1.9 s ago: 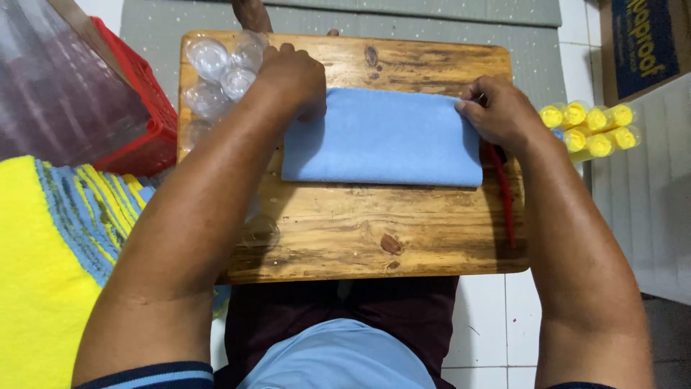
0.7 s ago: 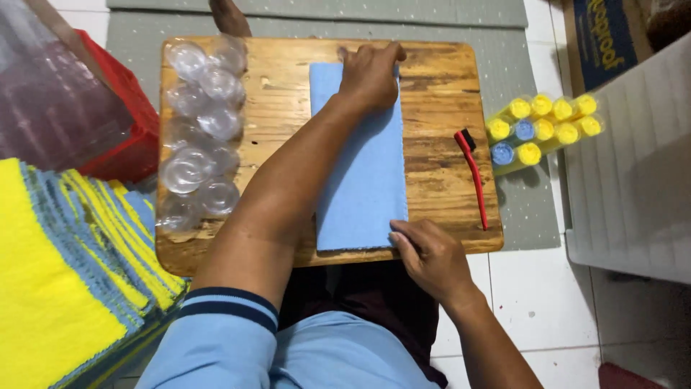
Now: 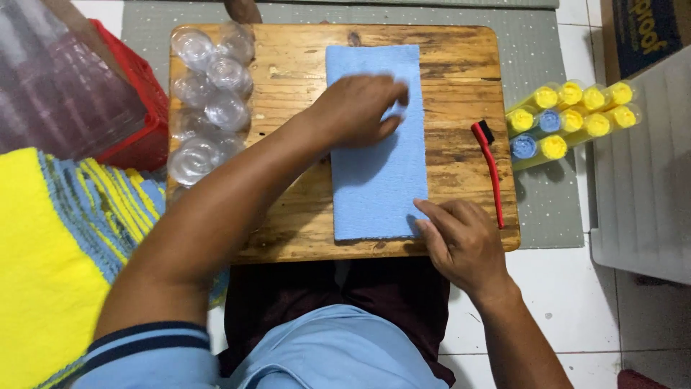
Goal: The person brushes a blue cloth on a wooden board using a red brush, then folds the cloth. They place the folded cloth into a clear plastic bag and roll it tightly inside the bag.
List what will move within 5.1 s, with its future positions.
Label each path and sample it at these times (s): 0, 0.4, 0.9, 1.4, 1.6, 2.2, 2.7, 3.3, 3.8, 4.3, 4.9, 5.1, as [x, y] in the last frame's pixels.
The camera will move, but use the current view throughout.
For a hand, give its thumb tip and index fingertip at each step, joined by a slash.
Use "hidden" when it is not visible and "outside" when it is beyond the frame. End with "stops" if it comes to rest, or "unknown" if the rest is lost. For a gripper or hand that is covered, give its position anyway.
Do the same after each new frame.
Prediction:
light blue microfiber cloth: [378, 151] [379, 138] [381, 136] [382, 136] [381, 136] [379, 134] [382, 132] [381, 134] [379, 117] [378, 104] [378, 98] [378, 97]
left hand: [401, 119]/[402, 105] [348, 181]/[350, 171] [337, 188]/[345, 183] [340, 213]/[357, 207] [345, 224]/[364, 205] [337, 198]/[356, 187] [344, 229]/[360, 203] [336, 237]/[363, 200] [354, 154]/[351, 162] [345, 118]/[327, 106] [394, 175]/[391, 125] [387, 184]/[384, 125]
right hand: [419, 220]/[416, 202] [405, 178]/[390, 172] [419, 185]/[402, 177] [420, 190]/[402, 179] [423, 191]/[402, 178] [404, 233]/[396, 201] [410, 223]/[404, 200] [408, 225]/[398, 210] [416, 145]/[408, 133] [402, 111]/[411, 108] [393, 110]/[394, 94] [373, 141]/[380, 108]

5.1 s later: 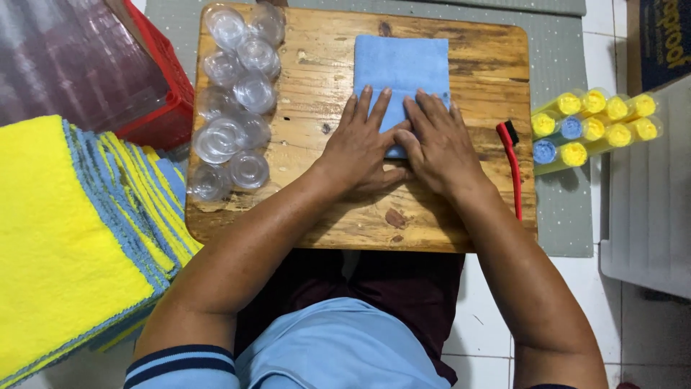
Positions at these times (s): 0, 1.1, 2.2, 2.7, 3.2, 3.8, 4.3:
light blue microfiber cloth: [402, 92] [418, 79] hidden [433, 123] [433, 123] [401, 88] [410, 101]
clear plastic tube: hidden hidden hidden hidden [323, 114] [338, 138] [338, 138]

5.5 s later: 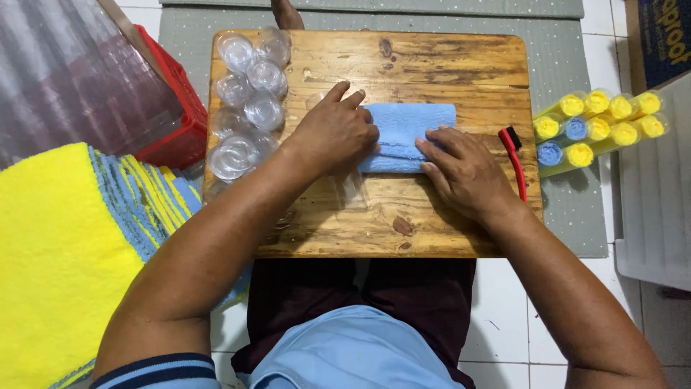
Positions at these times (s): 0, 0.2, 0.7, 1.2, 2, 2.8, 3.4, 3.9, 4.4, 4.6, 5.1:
light blue microfiber cloth: [406, 137] [408, 138] [402, 137] [402, 141] [422, 138] [412, 131] [407, 131] [401, 133] [417, 167] [414, 202] [420, 183]
left hand: [373, 149]/[366, 139] [376, 149]/[375, 144] [378, 158]/[377, 156] [368, 159]/[376, 146] [380, 146]/[380, 148] [378, 147]/[379, 132] [392, 122]/[387, 111] [388, 136]/[383, 115] [417, 143]/[420, 126] [419, 181]/[431, 135] [392, 149]/[367, 117]
right hand: [423, 164]/[419, 146] [422, 160]/[417, 148] [417, 173]/[419, 149] [424, 158]/[423, 147] [433, 140]/[431, 136] [403, 152]/[402, 128] [412, 116]/[410, 105] [408, 130]/[413, 121] [424, 182]/[423, 142] [421, 213]/[417, 182] [422, 174]/[410, 185]

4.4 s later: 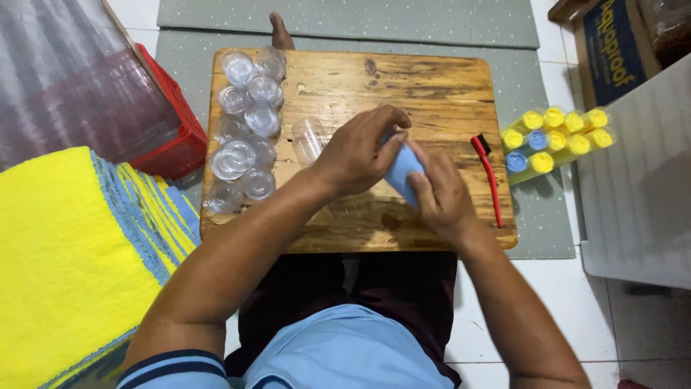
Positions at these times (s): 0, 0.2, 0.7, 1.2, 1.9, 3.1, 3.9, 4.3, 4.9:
light blue microfiber cloth: [403, 171] [402, 207] [408, 191] [419, 181] [407, 187] [391, 166] [385, 169] stops
clear plastic tube: [322, 164] [322, 164] [332, 160] [342, 156] [364, 85] [371, 65] stops
left hand: [405, 139]/[407, 125] [407, 173]/[417, 132] [385, 142]/[362, 117] [364, 184]/[332, 128] [364, 87]/[371, 78] [405, 128]/[356, 74] [402, 138]/[353, 77] [399, 118]/[377, 78] [388, 108]/[381, 74]
right hand: [412, 174]/[410, 140] [410, 203]/[405, 176] [409, 169]/[399, 180] [432, 161]/[416, 173] [421, 173]/[412, 176] [398, 154]/[414, 128] [393, 158]/[407, 133] [392, 157]/[408, 139] [391, 160]/[387, 149]

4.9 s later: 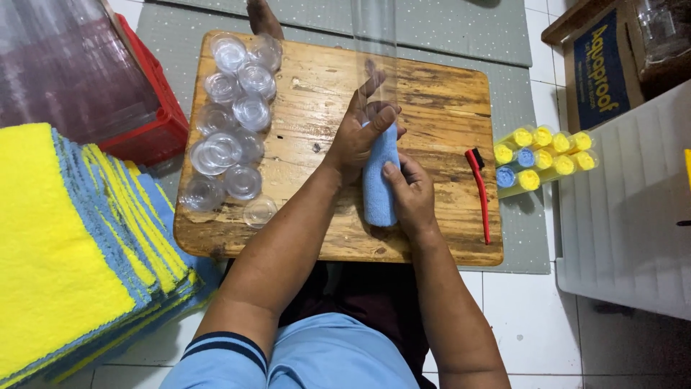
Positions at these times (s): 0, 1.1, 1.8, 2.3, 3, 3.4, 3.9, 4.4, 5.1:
light blue microfiber cloth: [379, 173] [381, 175] [378, 157] [381, 162] [370, 166] [374, 164] [375, 172] [378, 167] [374, 157]
left hand: [392, 111]/[385, 74] [385, 115]/[390, 89] [382, 97]/[374, 86] [396, 108]/[386, 94] [379, 95]/[380, 85] [395, 104]/[386, 93] [378, 94]/[393, 94] [378, 96]/[390, 95] [376, 91]/[380, 86]
right hand: [388, 165]/[384, 153] [396, 162]/[386, 169] [365, 187]/[398, 138] [373, 182]/[398, 140] [362, 175]/[368, 153] [375, 162]/[372, 161] [394, 170]/[367, 162] [396, 169]/[377, 164] [353, 182]/[369, 146]

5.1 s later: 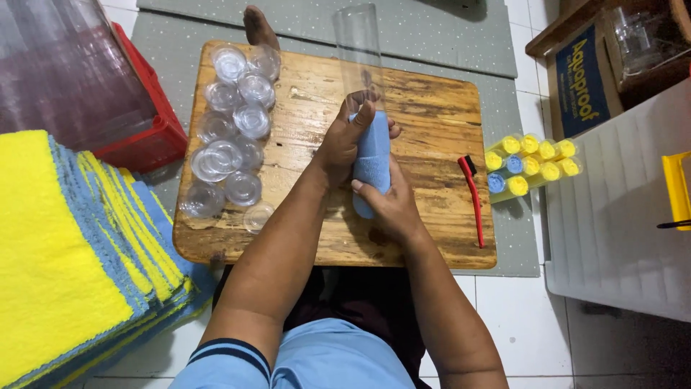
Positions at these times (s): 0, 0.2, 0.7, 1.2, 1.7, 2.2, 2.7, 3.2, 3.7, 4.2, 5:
clear plastic tube: [364, 81] [369, 83] [370, 84] [363, 88] [362, 91] [352, 87] [364, 88] [367, 87] [373, 92] [359, 84] [365, 92]
left hand: [374, 101]/[378, 96] [381, 106]/[381, 99] [384, 108]/[381, 101] [384, 114]/[379, 91] [377, 122]/[383, 97] [371, 111]/[370, 90] [374, 109]/[376, 96] [370, 103]/[377, 93] [389, 116]/[382, 105] [366, 107]/[361, 90] [374, 108]/[376, 101]
right hand: [351, 188]/[366, 154] [358, 187]/[367, 167] [360, 179]/[372, 152] [370, 173]/[386, 151] [384, 169]/[382, 157] [354, 182]/[385, 149] [371, 173]/[387, 144] [348, 188]/[397, 144] [358, 187]/[397, 146] [350, 184]/[411, 146] [353, 185]/[398, 137]

